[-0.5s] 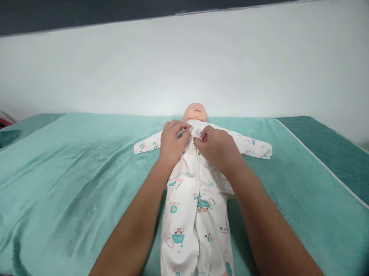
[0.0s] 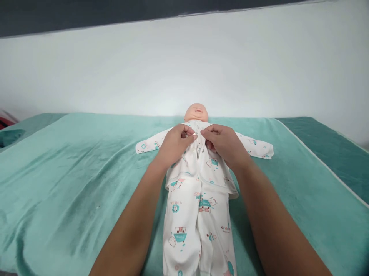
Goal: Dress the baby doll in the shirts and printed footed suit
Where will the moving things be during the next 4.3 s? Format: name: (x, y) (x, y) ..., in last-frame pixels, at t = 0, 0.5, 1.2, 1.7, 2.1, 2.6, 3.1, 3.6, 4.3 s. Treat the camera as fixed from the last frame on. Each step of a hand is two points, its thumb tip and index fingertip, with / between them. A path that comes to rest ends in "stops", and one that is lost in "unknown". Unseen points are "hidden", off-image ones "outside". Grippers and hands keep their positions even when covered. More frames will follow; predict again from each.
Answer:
right hand: (201, 131)/(206, 139) (202, 130)/(204, 133) (198, 134)/(202, 132) (202, 135)/(202, 132) (202, 135)/(205, 137) (201, 134)/(202, 133) (197, 137)/(201, 133) (199, 140)/(198, 137) (197, 142)/(199, 134)

